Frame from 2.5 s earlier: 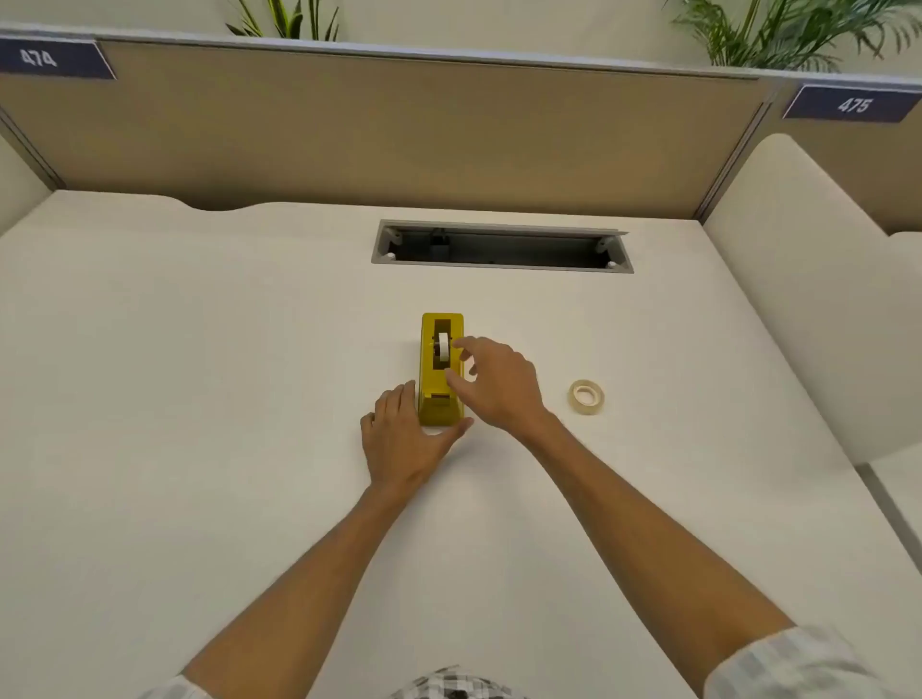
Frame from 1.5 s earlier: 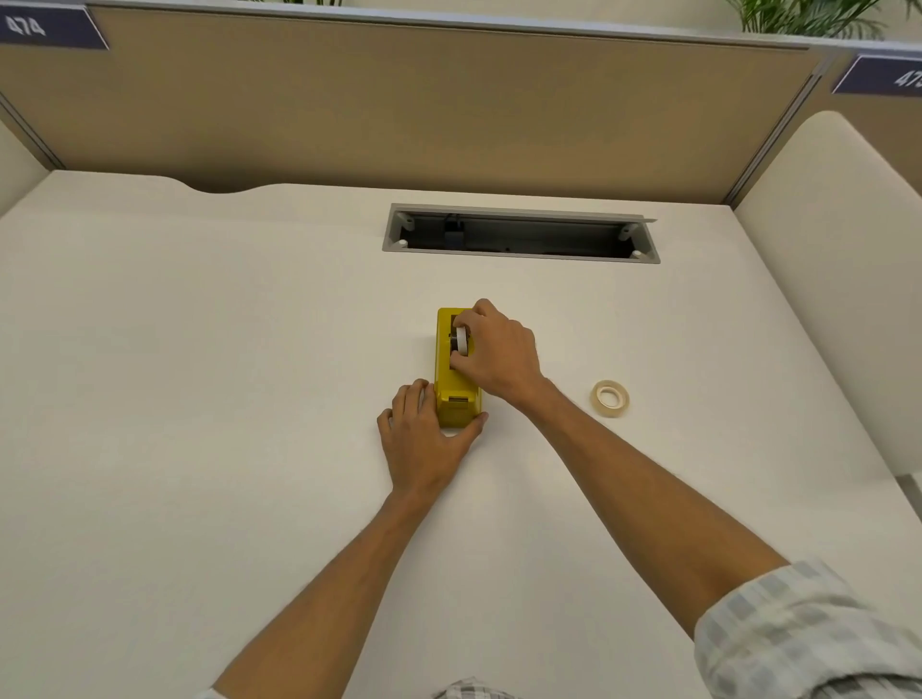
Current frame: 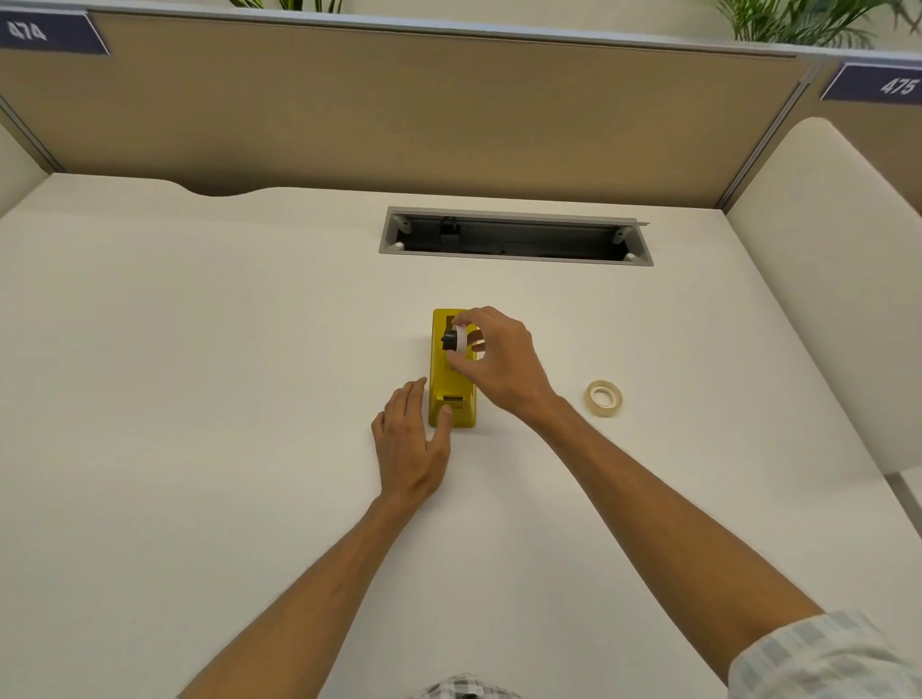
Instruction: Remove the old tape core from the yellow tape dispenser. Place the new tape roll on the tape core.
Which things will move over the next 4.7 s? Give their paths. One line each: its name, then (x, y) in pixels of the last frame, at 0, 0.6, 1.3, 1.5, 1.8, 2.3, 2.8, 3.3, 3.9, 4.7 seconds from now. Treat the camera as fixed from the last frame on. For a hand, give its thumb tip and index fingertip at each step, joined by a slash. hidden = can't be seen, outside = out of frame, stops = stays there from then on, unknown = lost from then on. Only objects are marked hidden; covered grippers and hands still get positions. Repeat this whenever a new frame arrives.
black plastic spindle core: (451, 340) (461, 369) (463, 373) (465, 373) (466, 370) (469, 377) (466, 380) (469, 381) (470, 380) (487, 376)
white empty tape ring: (461, 339) (473, 368) (528, 374) (540, 382) (536, 386) (534, 398) stops
beige tape roll: (602, 398) (602, 398) (602, 398) (602, 398) (602, 398) (602, 398) (602, 398) (604, 399) (595, 382) (510, 382)
left hand: (442, 405)/(420, 379) (442, 367)/(451, 354) (446, 371)/(453, 359) (450, 374)/(455, 356) (450, 373)/(457, 356) (454, 375)/(466, 361) (447, 379)/(461, 363) (451, 382)/(463, 367) (452, 382)/(462, 367) (469, 375)/(480, 356)
right hand: (447, 355)/(455, 323) (454, 383)/(466, 351) (511, 374)/(524, 351) (523, 393)/(542, 355) (522, 394)/(545, 352) (521, 406)/(541, 365) (580, 391)/(601, 366) (590, 406)/(622, 382) (580, 382)/(600, 376) (501, 392)/(511, 354)

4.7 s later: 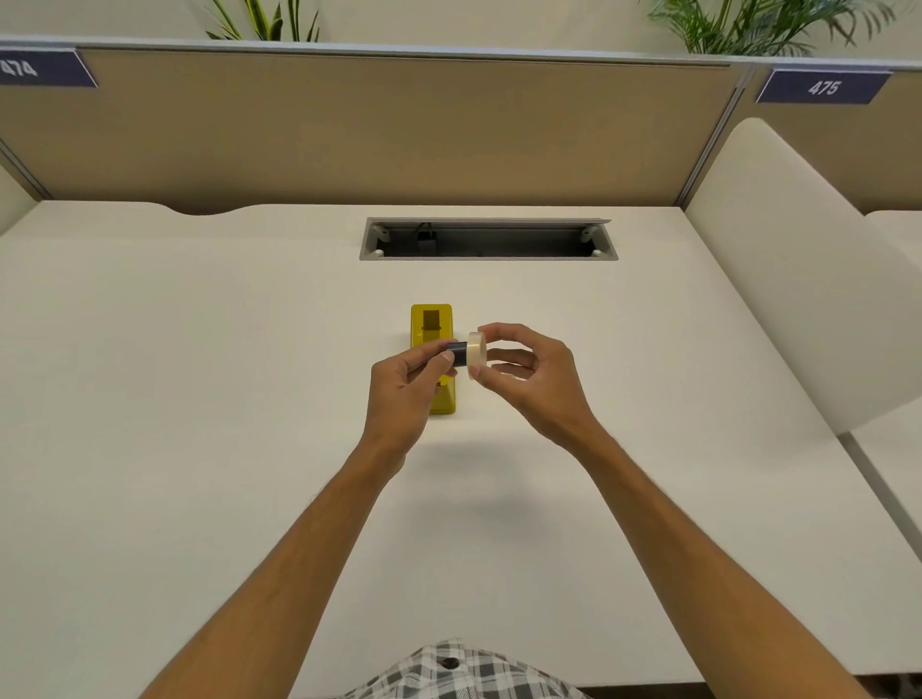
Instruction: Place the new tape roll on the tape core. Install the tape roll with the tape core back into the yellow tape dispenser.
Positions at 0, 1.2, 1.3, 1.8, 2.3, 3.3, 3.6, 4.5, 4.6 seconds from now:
black plastic spindle core: (458, 353) (470, 347) (470, 347) (459, 351) (448, 342) (429, 327) (428, 328) hidden hidden
beige tape roll: (477, 353) (465, 349) (464, 349) (451, 351) (436, 345) (419, 320) stops
left hand: (442, 353)/(451, 336) (451, 355)/(457, 338) (451, 358)/(457, 339) (448, 364)/(448, 344) (440, 359)/(437, 340) (394, 420)/(371, 384) stops
right hand: (471, 365)/(479, 331) (457, 368)/(474, 334) (462, 369)/(478, 342) (455, 368)/(466, 352) (448, 363)/(454, 338) (429, 327)/(437, 332) (424, 328)/(435, 334) (427, 328)/(436, 341) (426, 327)/(435, 342)

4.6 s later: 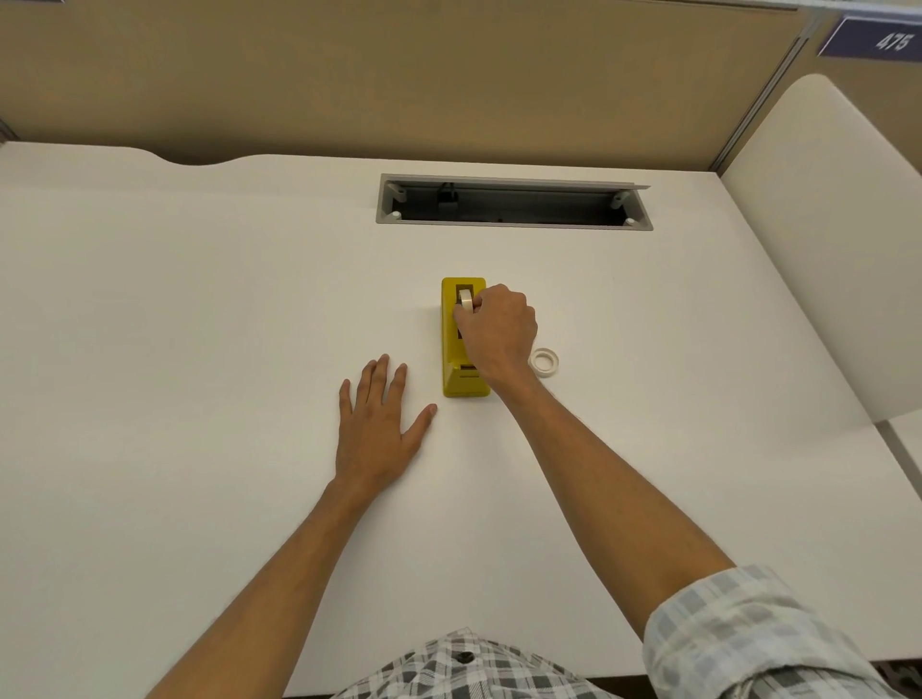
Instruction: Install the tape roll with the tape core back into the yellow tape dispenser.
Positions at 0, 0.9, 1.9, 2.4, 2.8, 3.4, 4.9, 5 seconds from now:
left hand: (426, 404)/(399, 365) (425, 404)/(398, 365) (426, 404)/(398, 365) (481, 391)/(428, 353) (489, 386)/(437, 350) (490, 387)/(438, 350) (462, 367)/(438, 322) (462, 363)/(442, 314)
right hand: (462, 305)/(470, 321) (459, 301)/(474, 313) (452, 309)/(471, 308) (463, 326)/(473, 300) (463, 325)/(469, 296) (461, 327)/(467, 301) (464, 313)/(465, 297) (463, 312)/(466, 297)

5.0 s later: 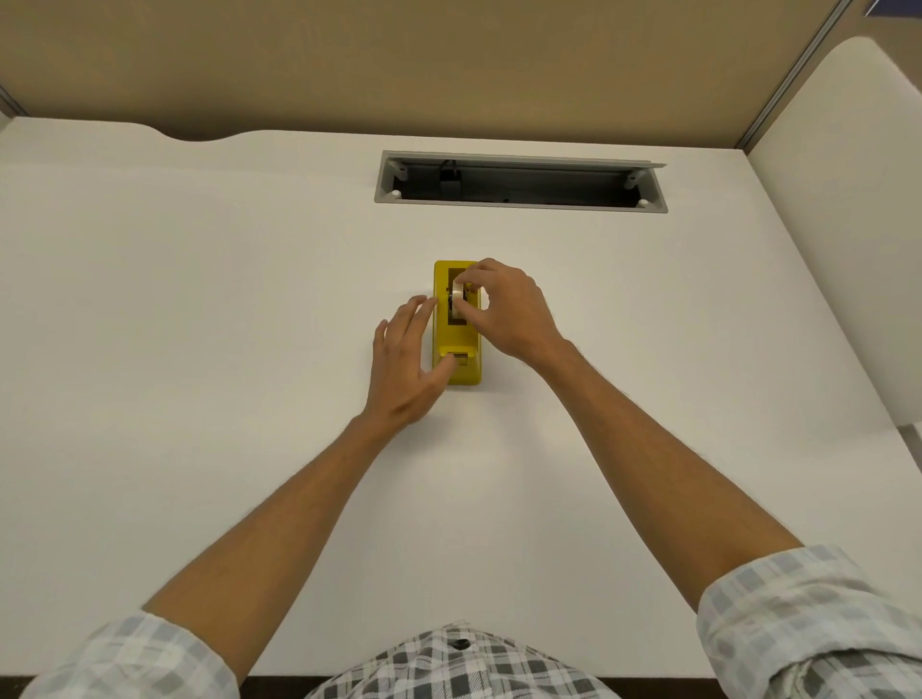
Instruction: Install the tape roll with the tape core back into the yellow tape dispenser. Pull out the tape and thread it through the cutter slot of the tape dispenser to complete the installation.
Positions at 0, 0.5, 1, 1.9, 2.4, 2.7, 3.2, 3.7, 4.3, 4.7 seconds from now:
left hand: (449, 350)/(432, 299) (461, 306)/(456, 271) (463, 310)/(452, 273) (464, 306)/(455, 273) (465, 306)/(454, 273) (459, 314)/(455, 276) (463, 307)/(452, 270) (458, 314)/(455, 279) (465, 304)/(455, 272) (461, 314)/(456, 278)
right hand: (452, 297)/(457, 281) (461, 297)/(464, 273) (465, 297)/(471, 294) stops

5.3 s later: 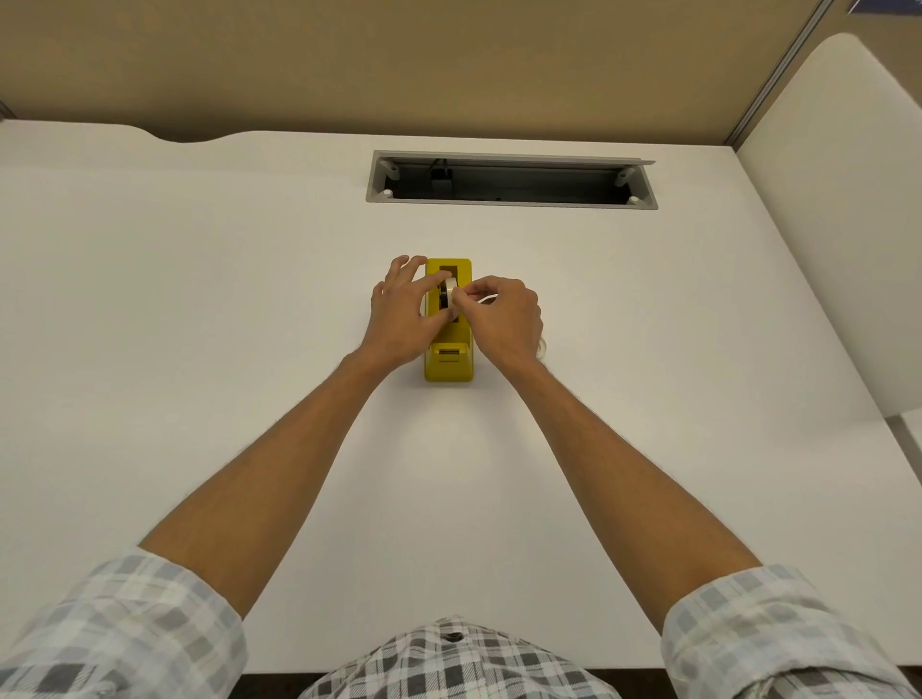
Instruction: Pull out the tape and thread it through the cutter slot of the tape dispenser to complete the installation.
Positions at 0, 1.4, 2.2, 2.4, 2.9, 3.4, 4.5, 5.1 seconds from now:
right hand: (457, 287)/(461, 294) (452, 278)/(457, 279) (448, 275)/(451, 275) (449, 275)/(453, 277) stops

